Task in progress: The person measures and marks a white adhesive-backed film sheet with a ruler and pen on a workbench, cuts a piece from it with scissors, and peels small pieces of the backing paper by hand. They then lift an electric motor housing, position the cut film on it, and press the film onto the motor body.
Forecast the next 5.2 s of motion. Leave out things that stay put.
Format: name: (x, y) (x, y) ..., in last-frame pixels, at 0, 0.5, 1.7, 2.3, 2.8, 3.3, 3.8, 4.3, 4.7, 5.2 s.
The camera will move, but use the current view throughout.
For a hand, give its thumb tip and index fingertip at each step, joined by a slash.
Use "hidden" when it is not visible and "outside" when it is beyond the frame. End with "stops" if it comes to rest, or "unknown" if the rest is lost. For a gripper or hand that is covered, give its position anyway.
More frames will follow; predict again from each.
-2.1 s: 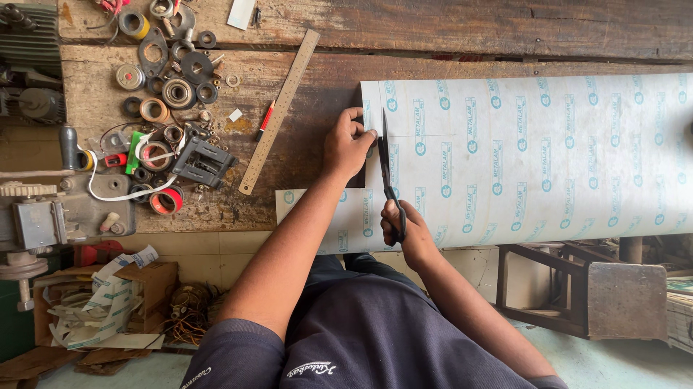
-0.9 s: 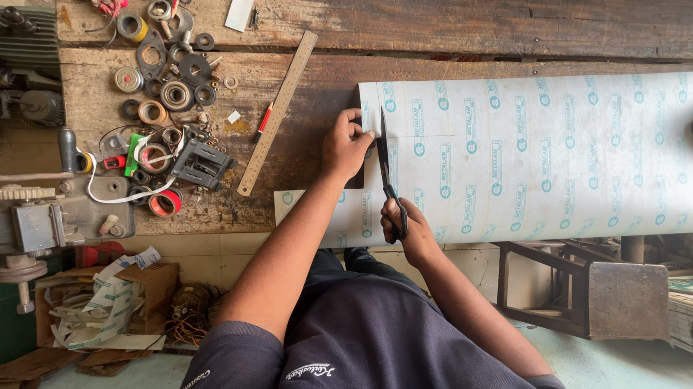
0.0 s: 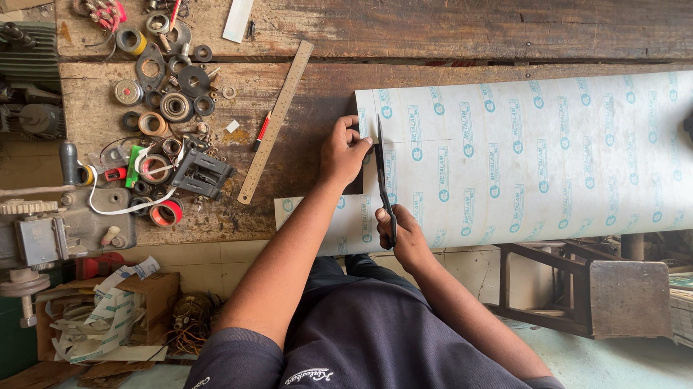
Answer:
black-handled scissors: (383, 187) (383, 187) (381, 182) (382, 178) (381, 173) (380, 169) (381, 159) (380, 153) (379, 150) (379, 143)
left hand: (369, 139)/(358, 121) (369, 140)/(358, 120) (368, 135)/(367, 105) stops
right hand: (379, 208)/(382, 224) (376, 211)/(382, 225) (376, 206)/(380, 219) (377, 203)/(380, 215) (374, 196)/(378, 210) (375, 191)/(380, 206) (375, 180)/(379, 196) (374, 174)/(380, 190) (372, 170)/(378, 185) (372, 163)/(379, 178)

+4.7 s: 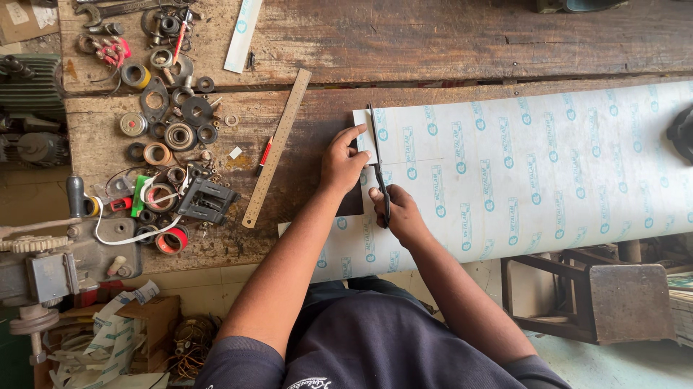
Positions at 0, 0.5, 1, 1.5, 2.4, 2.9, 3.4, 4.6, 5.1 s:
black-handled scissors: (378, 169) (377, 162) (390, 149) (476, 189) (502, 158) (518, 161) stops
small cut strip of white film: (364, 136) (364, 136) (363, 137) (367, 140) (482, 184) (499, 218) (469, 229) (470, 228) (476, 226)
left hand: (368, 154)/(364, 126) (368, 154)/(364, 126) (364, 152)/(363, 129) (368, 153)/(372, 135) (465, 186)/(478, 173) (501, 190)/(502, 182) (469, 187)/(475, 186) (466, 184)/(470, 186) (483, 192)/(482, 188)
right hand: (371, 188)/(377, 203) (371, 181)/(378, 195) (384, 170)/(385, 179) (460, 218)/(483, 214) (501, 178)/(494, 163) (505, 190)/(510, 182) (481, 190)/(480, 185) (479, 192)/(479, 190) (486, 192)/(484, 184)

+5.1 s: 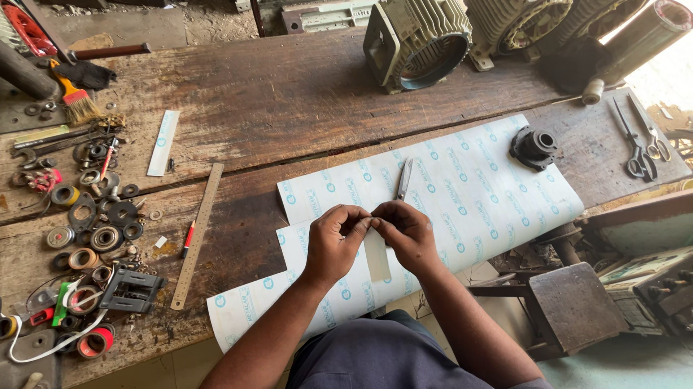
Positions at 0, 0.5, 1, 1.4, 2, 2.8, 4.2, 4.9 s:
small cut strip of white film: (376, 252) (391, 254) (442, 235) (477, 223) (481, 216) (464, 181) (480, 204) (495, 214)
left hand: (367, 220)/(367, 218) (376, 223)/(380, 222) (435, 210)/(433, 204) (468, 199)/(465, 198) (471, 194)/(469, 191) (448, 216)/(445, 207) (471, 182)/(473, 182) (472, 186)/(472, 186)
right hand: (377, 222)/(376, 217) (389, 224)/(387, 220) (441, 210)/(442, 204) (474, 200)/(476, 196) (477, 194)/(479, 190) (480, 178)/(476, 175) (473, 180)/(471, 179) (486, 185)/(488, 183)

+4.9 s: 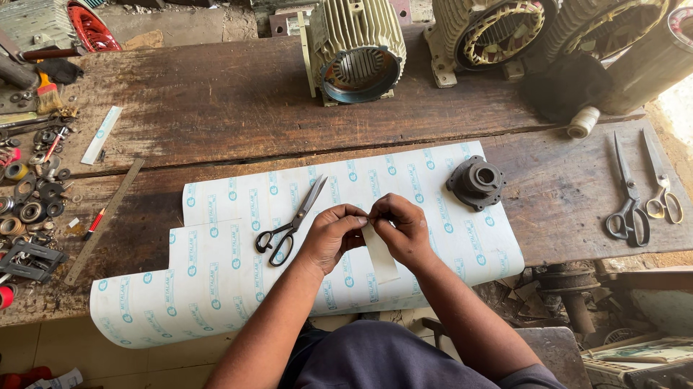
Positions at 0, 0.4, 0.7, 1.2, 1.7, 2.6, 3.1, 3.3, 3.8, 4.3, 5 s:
small cut strip of white film: (380, 253) (383, 252) (383, 249) (381, 248) (381, 250) (375, 251) (366, 248) (359, 250) (343, 249) (347, 255) (358, 193)
left hand: (362, 218)/(366, 218) (364, 216)/(367, 217) (358, 213)/(365, 215) (358, 214)/(363, 214) (361, 217)/(365, 217) (366, 225)/(366, 220) (359, 221)/(360, 215) (358, 222)/(361, 215) (342, 222)/(342, 216) (348, 230)/(349, 226) (363, 216)/(365, 213)
right hand: (377, 219)/(376, 218) (379, 217)/(378, 217) (379, 216)/(376, 215) (377, 216)/(373, 214) (377, 217)/(374, 216) (377, 223)/(375, 219) (373, 218)/(371, 217) (368, 219)/(366, 220) (356, 224)/(359, 222) (365, 242)/(364, 236) (594, 221)/(619, 222)

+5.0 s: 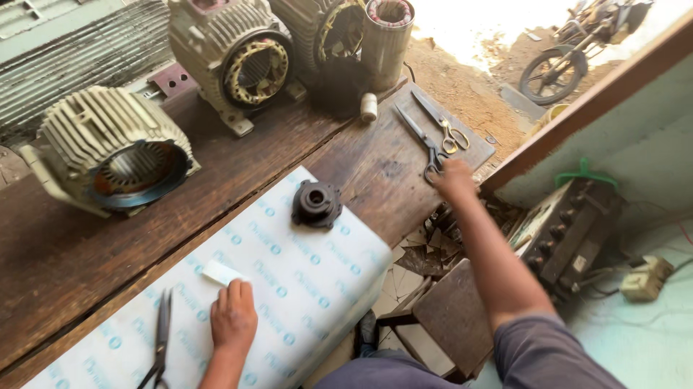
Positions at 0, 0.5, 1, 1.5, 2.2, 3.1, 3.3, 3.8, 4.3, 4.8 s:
brass-handled scissors: (445, 125) (442, 128) (352, 227) (276, 269) (308, 278) (297, 260) (288, 260) stops
small cut strip of white film: (224, 274) (218, 281) (225, 272) (229, 272) (229, 273) (254, 277) (252, 292) (254, 309) (235, 334) (245, 305)
left hand: (243, 293)/(244, 288) (245, 303)/(242, 290) (252, 298)/(255, 283) (257, 292)/(255, 276) (261, 296)/(258, 280) (249, 280)/(249, 276) (251, 279)/(245, 276) (248, 293)/(242, 290) (232, 318)/(231, 318) (243, 297)/(239, 294)
right hand: (427, 174)/(443, 164) (434, 140)/(453, 128) (371, 238)/(362, 227) (296, 262)/(305, 242) (301, 283)/(308, 276) (288, 267)/(290, 248) (260, 277)/(262, 263) (251, 286)/(252, 281) (238, 315)/(240, 312) (250, 297)/(257, 293)

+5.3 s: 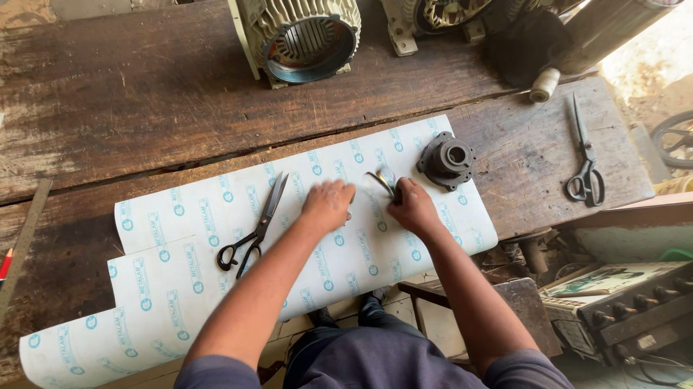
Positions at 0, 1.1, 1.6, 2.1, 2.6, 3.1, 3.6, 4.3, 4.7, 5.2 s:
brass-handled scissors: (405, 199) (388, 218) (387, 224) (385, 227) (387, 226) (386, 234) (390, 228) (389, 228) (386, 222) (416, 251)
small cut strip of white film: (348, 212) (316, 203) (315, 204) (318, 199) (316, 197) (315, 201) (331, 203) (352, 205) (352, 209) (352, 215)
left hand: (349, 215)/(348, 199) (351, 221)/(345, 203) (351, 222)/(345, 205) (338, 216)/(344, 204) (347, 220)/(343, 202) (351, 220)/(343, 198) (352, 219)/(342, 193) (350, 215)/(341, 190) (350, 216)/(340, 190) (337, 192)/(327, 192)
right hand: (390, 204)/(400, 194) (364, 218)/(380, 213) (365, 222)/(380, 215) (362, 227)/(377, 222) (361, 219)/(372, 216) (364, 223)/(375, 222) (368, 215)/(379, 212) (364, 215)/(374, 212) (366, 212)/(374, 209) (388, 237)/(398, 231)

